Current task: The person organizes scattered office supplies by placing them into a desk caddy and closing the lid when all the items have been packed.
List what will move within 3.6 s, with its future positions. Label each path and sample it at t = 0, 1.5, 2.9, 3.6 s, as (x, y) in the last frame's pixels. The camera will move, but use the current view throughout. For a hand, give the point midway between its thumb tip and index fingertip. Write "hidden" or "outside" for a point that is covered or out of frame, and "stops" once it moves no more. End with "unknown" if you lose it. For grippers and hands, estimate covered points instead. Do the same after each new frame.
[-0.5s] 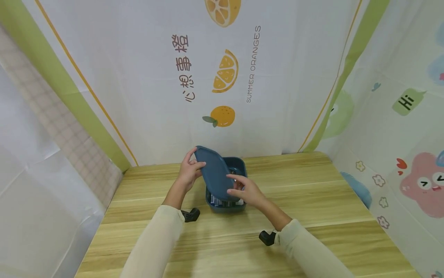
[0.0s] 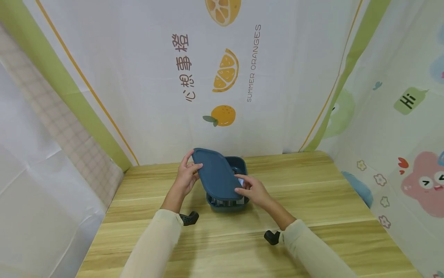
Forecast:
dark blue plastic lid: (217, 175) (222, 182) (227, 181) (228, 182)
left hand: (194, 157) (201, 174) (210, 181) (210, 183)
right hand: (232, 184) (238, 191) (239, 190) (241, 190)

